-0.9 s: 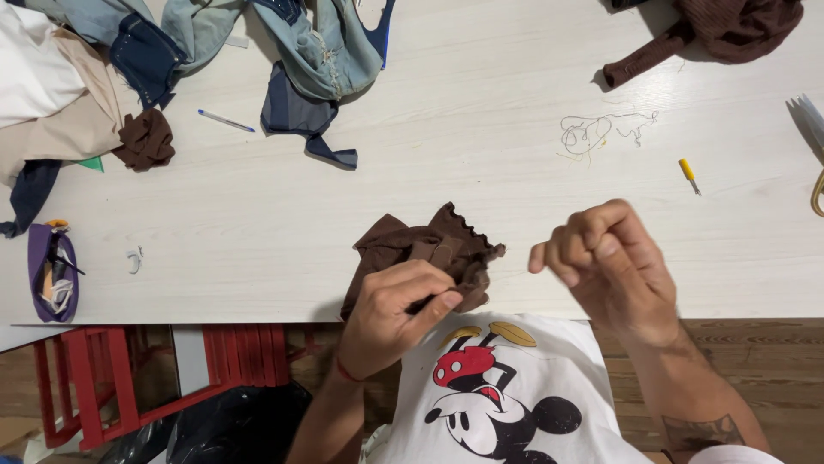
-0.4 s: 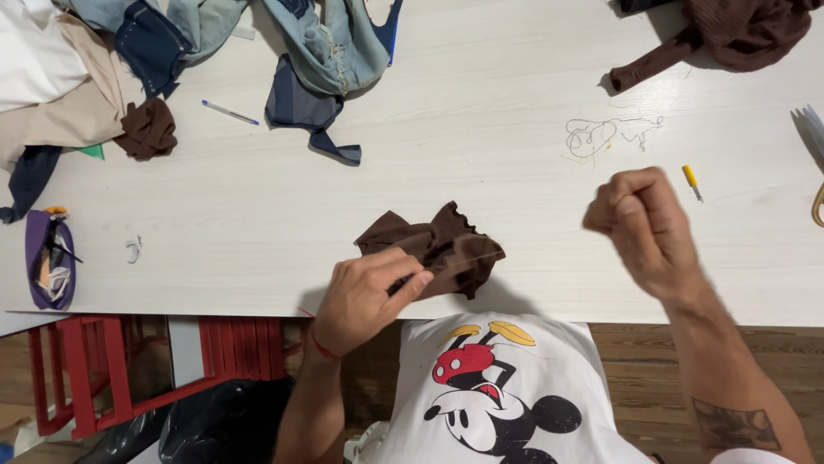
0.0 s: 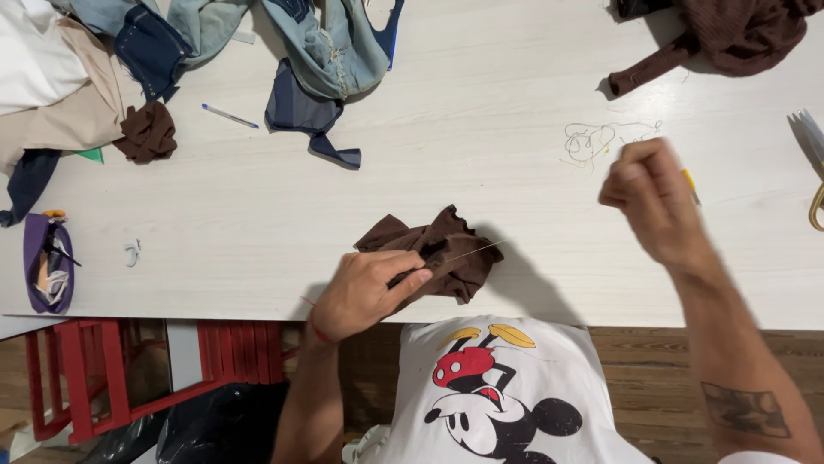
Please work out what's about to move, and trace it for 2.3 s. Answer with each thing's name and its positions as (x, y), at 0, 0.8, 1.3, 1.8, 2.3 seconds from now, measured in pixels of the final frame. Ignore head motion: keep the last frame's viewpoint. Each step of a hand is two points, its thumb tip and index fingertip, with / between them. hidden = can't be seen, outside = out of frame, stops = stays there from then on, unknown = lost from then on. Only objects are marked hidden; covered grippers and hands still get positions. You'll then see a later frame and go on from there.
small brown fabric piece: (434, 254) (421, 249) (426, 259) (413, 258) (419, 259)
left hand: (426, 273)/(420, 274) (471, 272)/(458, 282) (493, 316)/(453, 323) (415, 299)/(408, 304) (440, 312)/(425, 319)
right hand: (625, 168)/(626, 179) (502, 253)/(481, 255) (504, 331)/(499, 315) (625, 166)/(630, 198) (596, 174)/(603, 127)

